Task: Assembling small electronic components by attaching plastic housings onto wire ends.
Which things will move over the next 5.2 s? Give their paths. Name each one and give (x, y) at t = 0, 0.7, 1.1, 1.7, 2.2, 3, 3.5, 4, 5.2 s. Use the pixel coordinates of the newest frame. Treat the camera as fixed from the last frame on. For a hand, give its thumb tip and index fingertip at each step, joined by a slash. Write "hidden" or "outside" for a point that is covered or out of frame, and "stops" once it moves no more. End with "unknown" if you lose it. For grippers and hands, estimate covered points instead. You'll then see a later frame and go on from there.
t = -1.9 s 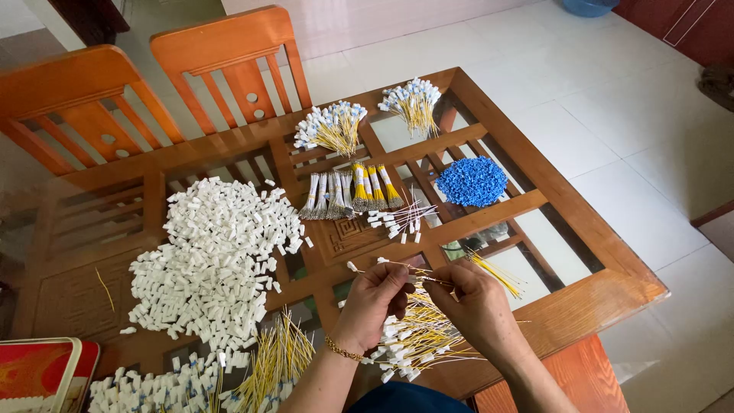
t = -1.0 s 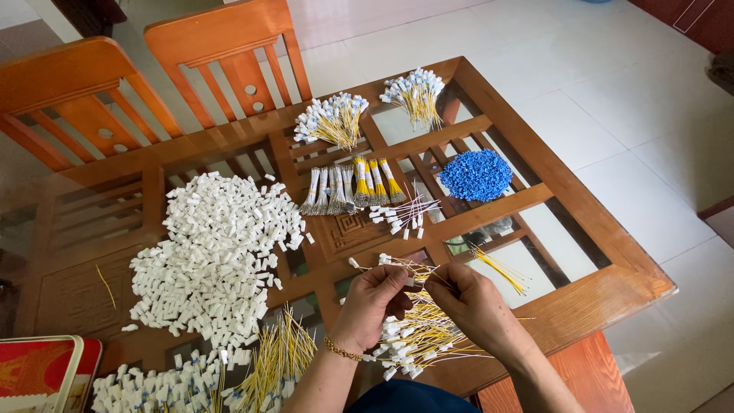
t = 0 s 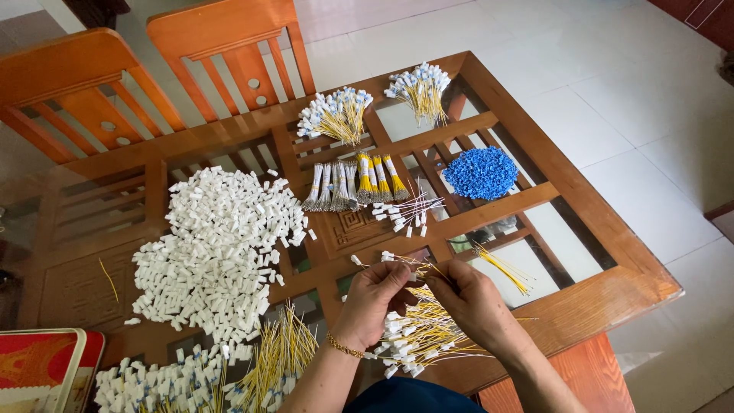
bunch of yellow wires: (501, 268) (501, 268) (501, 268) (501, 268) (501, 268) (501, 268) (501, 268) (501, 268) (481, 269)
white wire with plastic housing: (412, 276) (418, 278) (418, 284) (390, 258) hidden hidden hidden hidden hidden
white wire with plastic housing: hidden hidden hidden hidden (394, 227) (409, 251) (412, 268) (413, 275) hidden
left hand: (405, 272)/(409, 276) (411, 275)/(417, 275) (413, 283)/(418, 282) (399, 262)/(393, 256) (397, 233)/(394, 230) (401, 258)/(406, 247) (404, 274)/(408, 261) (404, 278)/(405, 264) (408, 247)/(396, 238)
right hand: (430, 284)/(430, 285) (433, 285)/(435, 284) (431, 291)/(430, 287) (465, 251)/(465, 251) (463, 253)/(461, 251) (435, 256)/(439, 251) (440, 279)/(444, 273) (430, 282)/(429, 280) (480, 272)/(489, 273)

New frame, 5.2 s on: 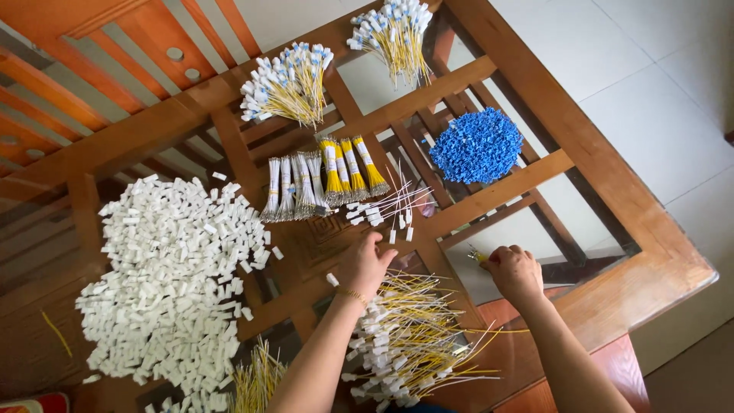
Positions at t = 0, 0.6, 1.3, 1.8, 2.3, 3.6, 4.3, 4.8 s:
bunch of yellow wires: (484, 259) (506, 222) (436, 318) (439, 361) (442, 370) (423, 343) (476, 271) (470, 281)
white wire with plastic housing: hidden (378, 208) (401, 336) (400, 380) (393, 385) (402, 353) hidden hidden
white wire with plastic housing: hidden hidden hidden hidden hidden hidden (412, 234) (396, 243)
left hand: (395, 253)/(381, 240) (378, 217)/(374, 212) (406, 346)/(408, 341) (403, 392)/(406, 393) (376, 383)/(393, 377) (392, 349)/(399, 343) (425, 246)/(401, 240) (399, 256)/(399, 244)
right hand: (483, 264)/(493, 262) (503, 233)/(503, 232) (431, 335)/(429, 326) (423, 378)/(421, 369) (428, 389)/(427, 375) (420, 362)/(428, 365) (464, 280)/(462, 287) (452, 293)/(447, 293)

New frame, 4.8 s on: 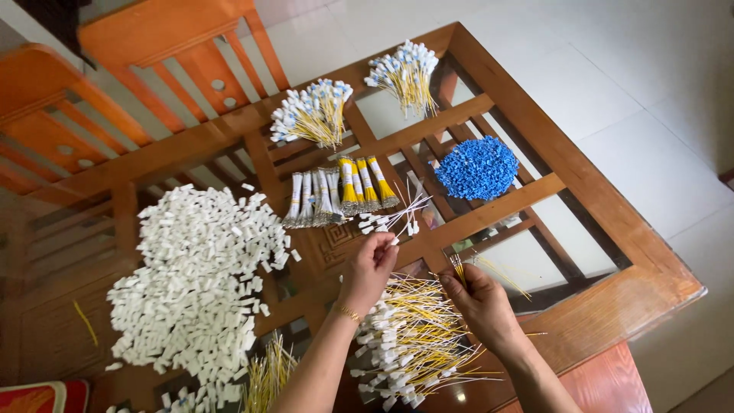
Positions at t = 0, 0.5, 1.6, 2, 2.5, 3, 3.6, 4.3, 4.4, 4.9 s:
bunch of yellow wires: (460, 271) (437, 326) (422, 318) (476, 261) (463, 264) (436, 283) (461, 342) (459, 337) (454, 336) (434, 309)
white wire with plastic housing: (395, 240) (398, 333) (404, 331) (377, 276) hidden hidden hidden hidden hidden hidden
white wire with plastic housing: hidden hidden hidden hidden (384, 231) (392, 276) (415, 357) (421, 359) (423, 357) (414, 322)
left hand: (397, 252)/(397, 242) (385, 329)/(404, 323) (398, 331)/(406, 323) (380, 279)/(374, 270) (381, 239)/(379, 240) (386, 289)/(391, 278) (400, 362)/(406, 343) (409, 365)/(413, 351) (412, 362)/(415, 348) (407, 327)/(410, 317)
right hand: (444, 282)/(440, 284) (432, 342)/(436, 334) (419, 337)/(426, 344) (476, 268)/(475, 264) (454, 274)/(452, 285) (431, 297)/(433, 295) (450, 359)/(449, 354) (446, 358)/(448, 359) (442, 357)/(452, 368) (432, 322)/(436, 334)

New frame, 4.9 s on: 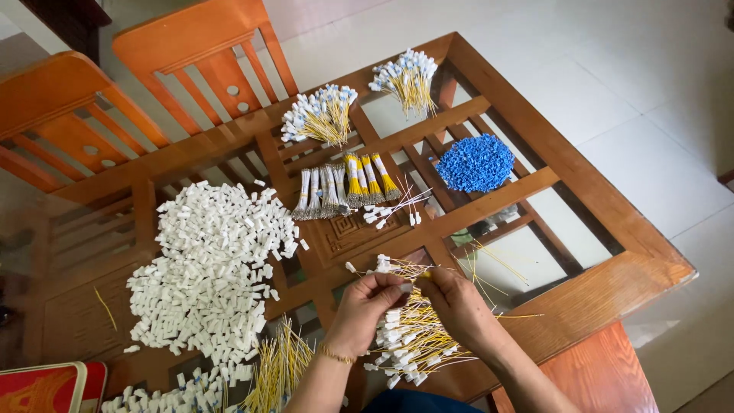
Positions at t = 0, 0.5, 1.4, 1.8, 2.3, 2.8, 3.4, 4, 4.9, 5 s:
bunch of yellow wires: (424, 274) (468, 251) (420, 276) (427, 305) (424, 307) (411, 295) (407, 281) (402, 270) (432, 237) (428, 236)
white wire with plastic housing: hidden (381, 225) (392, 283) (393, 310) (394, 313) (391, 306) (393, 287) (391, 276) hidden hidden
left hand: (400, 292)/(403, 284) (383, 233)/(377, 229) (388, 290)/(392, 283) (385, 315)/(389, 301) (388, 318)/(393, 305) (384, 310)/(388, 299) (390, 290)/(391, 285) (388, 279)/(389, 273) (383, 213)/(384, 215) (379, 214)/(380, 206)
right hand: (422, 286)/(426, 297) (468, 260)/(467, 259) (419, 287)/(419, 280) (422, 317)/(426, 315) (415, 320)/(424, 322) (404, 307)/(411, 315) (404, 289)/(411, 294) (402, 278)/(407, 281) (433, 244)/(431, 246) (430, 243)/(427, 245)

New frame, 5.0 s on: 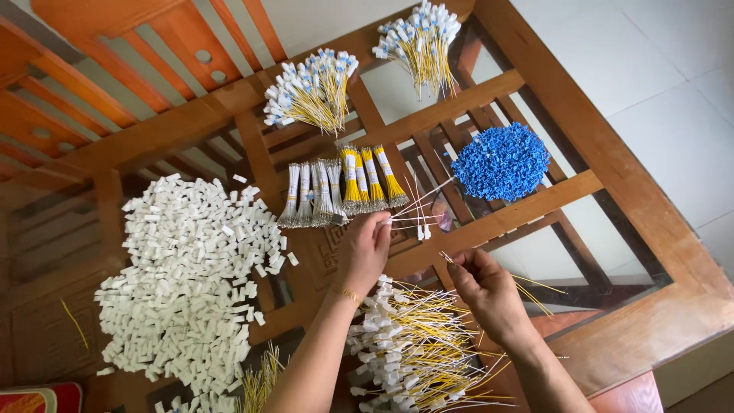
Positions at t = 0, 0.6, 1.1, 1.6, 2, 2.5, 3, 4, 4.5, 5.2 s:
bunch of yellow wires: (451, 260) (422, 330) (453, 369) (454, 390) (456, 386) (455, 374) (452, 377) (437, 366) (490, 288) (462, 275)
white wire with plastic housing: (389, 220) (398, 344) (399, 378) (404, 396) (416, 398) (406, 379) (414, 380) (417, 373) hidden hidden
left hand: (388, 225)/(389, 216) (397, 358)/(407, 354) (386, 378)/(401, 380) (383, 395)/(396, 386) (398, 397)/(411, 383) (387, 375)/(397, 369) (398, 379)/(407, 368) (407, 378)/(411, 368) (414, 267)/(404, 252) (393, 230)/(396, 218)
right hand: (453, 271)/(449, 272) (425, 347)/(419, 345) (437, 390)/(436, 376) (441, 411)/(448, 403) (440, 408)/(453, 409) (442, 394)/(446, 395) (444, 393)/(451, 398) (435, 382)/(438, 388) (481, 302)/(481, 284) (462, 285)/(459, 278)

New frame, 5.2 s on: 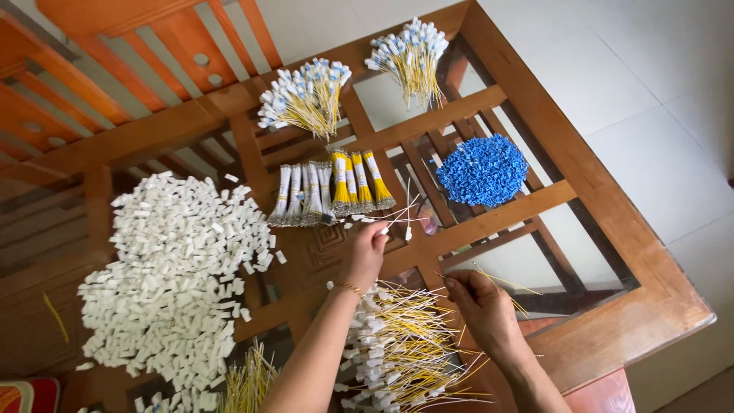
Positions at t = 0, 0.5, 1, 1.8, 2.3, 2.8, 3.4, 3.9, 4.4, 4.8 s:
white wire with plastic housing: (384, 229) (383, 322) (407, 394) (412, 384) (407, 358) hidden hidden hidden hidden hidden
white wire with plastic housing: hidden (414, 239) (414, 239) (414, 239) (414, 239) (414, 239) (403, 231) (403, 227) (421, 236) (427, 237)
few loose yellow wires: hidden hidden hidden (517, 337) (517, 337) (487, 279) (497, 262) (477, 262) (503, 272) (477, 280)
left hand: (385, 236)/(387, 225) (379, 335)/(382, 311) (389, 399)/(397, 375) (403, 386)/(412, 365) (400, 362)/(407, 350) (378, 284)/(375, 274) (403, 237)/(399, 235) (400, 238)/(395, 231) (383, 249)/(369, 230) (427, 253)/(421, 242)
right hand: (450, 288)/(448, 282) (418, 352)/(420, 345) (441, 411)/outside (437, 396)/(442, 395) (423, 366)/(425, 362) (485, 289)/(494, 279) (501, 270)/(507, 272) (465, 274)/(466, 271) (494, 279)/(495, 275) (474, 292)/(470, 290)

